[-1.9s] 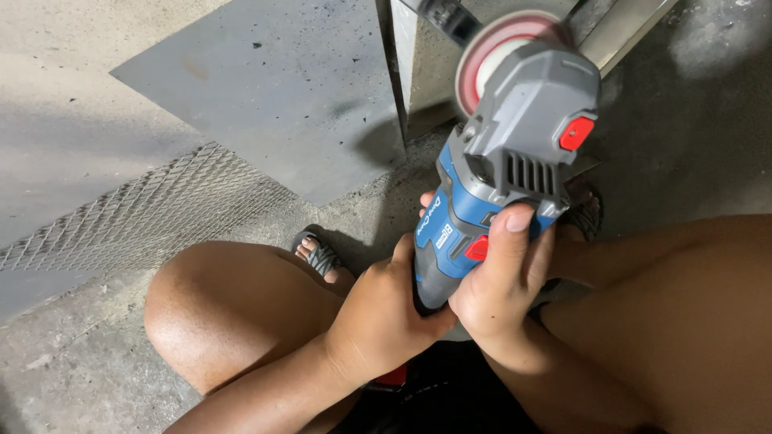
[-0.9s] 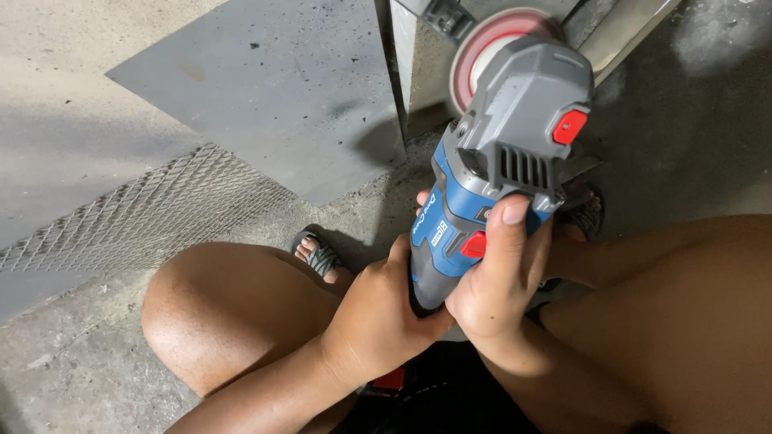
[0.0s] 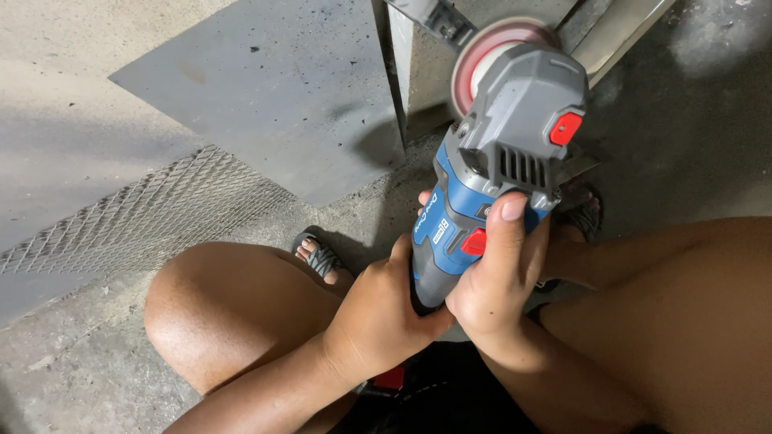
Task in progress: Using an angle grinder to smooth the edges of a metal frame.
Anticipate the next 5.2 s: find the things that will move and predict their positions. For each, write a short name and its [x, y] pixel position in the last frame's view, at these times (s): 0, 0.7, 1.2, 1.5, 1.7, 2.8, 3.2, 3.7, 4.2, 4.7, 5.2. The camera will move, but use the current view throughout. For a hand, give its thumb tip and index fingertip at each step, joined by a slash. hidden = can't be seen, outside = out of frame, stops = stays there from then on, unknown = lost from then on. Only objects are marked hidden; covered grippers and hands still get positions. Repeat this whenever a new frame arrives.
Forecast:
blue and gray angle grinder: [497, 164] [498, 161] [492, 154] [508, 172] [510, 172] [496, 156] [502, 160] [500, 163] [495, 159] [505, 176] [499, 166]
right hand: [507, 207]/[488, 157] [495, 208]/[500, 155] [496, 204]/[497, 151] [447, 230]/[560, 156] [432, 220]/[590, 153] [426, 212]/[581, 125] [432, 205]/[581, 131] [429, 208]/[578, 130] [427, 209]/[573, 129] [448, 219]/[577, 150] [439, 212]/[571, 145]

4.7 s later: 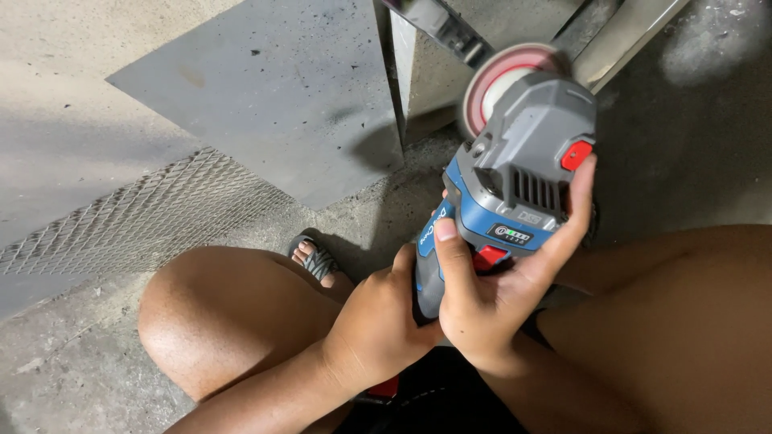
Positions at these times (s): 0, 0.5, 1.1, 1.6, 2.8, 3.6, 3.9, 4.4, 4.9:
blue and gray angle grinder: [507, 184] [500, 175] [497, 176] [493, 174] [507, 183] [520, 201] [520, 195] [520, 193] [513, 190]
left hand: [441, 324]/[419, 267] [442, 325]/[418, 259] [438, 321]/[414, 262] [441, 323]/[416, 263] [454, 327]/[427, 264] [448, 326]/[437, 275] [454, 321]/[436, 267] [455, 320]/[434, 266] [450, 319]/[427, 262]
right hand: [450, 228]/[580, 161] [440, 221]/[575, 157] [434, 220]/[572, 155] [429, 222]/[569, 148] [450, 226]/[580, 163] [466, 239]/[504, 193] [457, 239]/[509, 192] [458, 234]/[513, 190] [448, 236]/[506, 186]

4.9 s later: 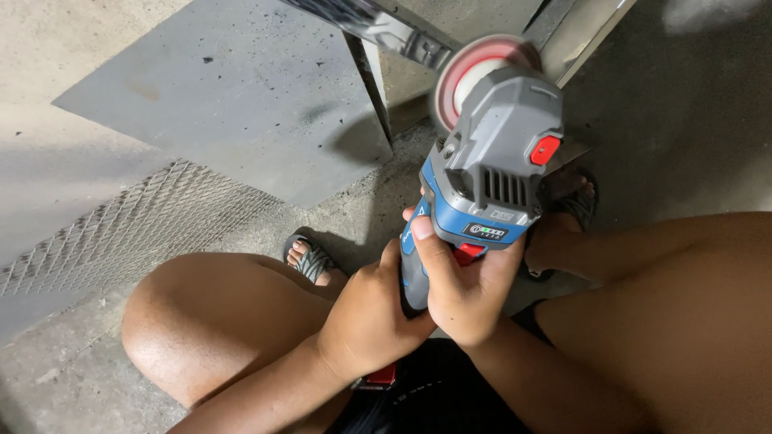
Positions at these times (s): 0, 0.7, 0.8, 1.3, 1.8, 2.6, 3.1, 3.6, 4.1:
blue and gray angle grinder: [484, 181] [482, 181] [479, 180] [483, 179] [482, 176] [485, 174] [483, 175] [493, 171] [484, 163]

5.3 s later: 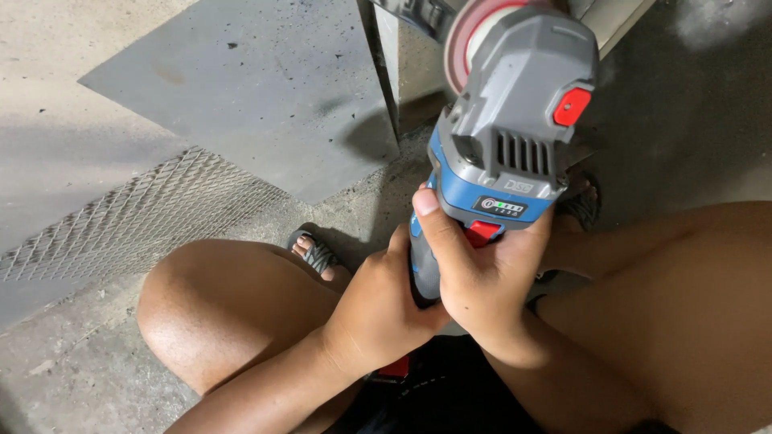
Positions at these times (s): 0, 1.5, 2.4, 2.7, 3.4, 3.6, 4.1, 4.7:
right hand: [428, 207]/[487, 153] [524, 206]/[496, 147] [539, 203]/[495, 149] [525, 202]/[517, 140] [486, 217]/[573, 138] [434, 212]/[588, 144] [436, 202]/[577, 136] [426, 203]/[579, 128]

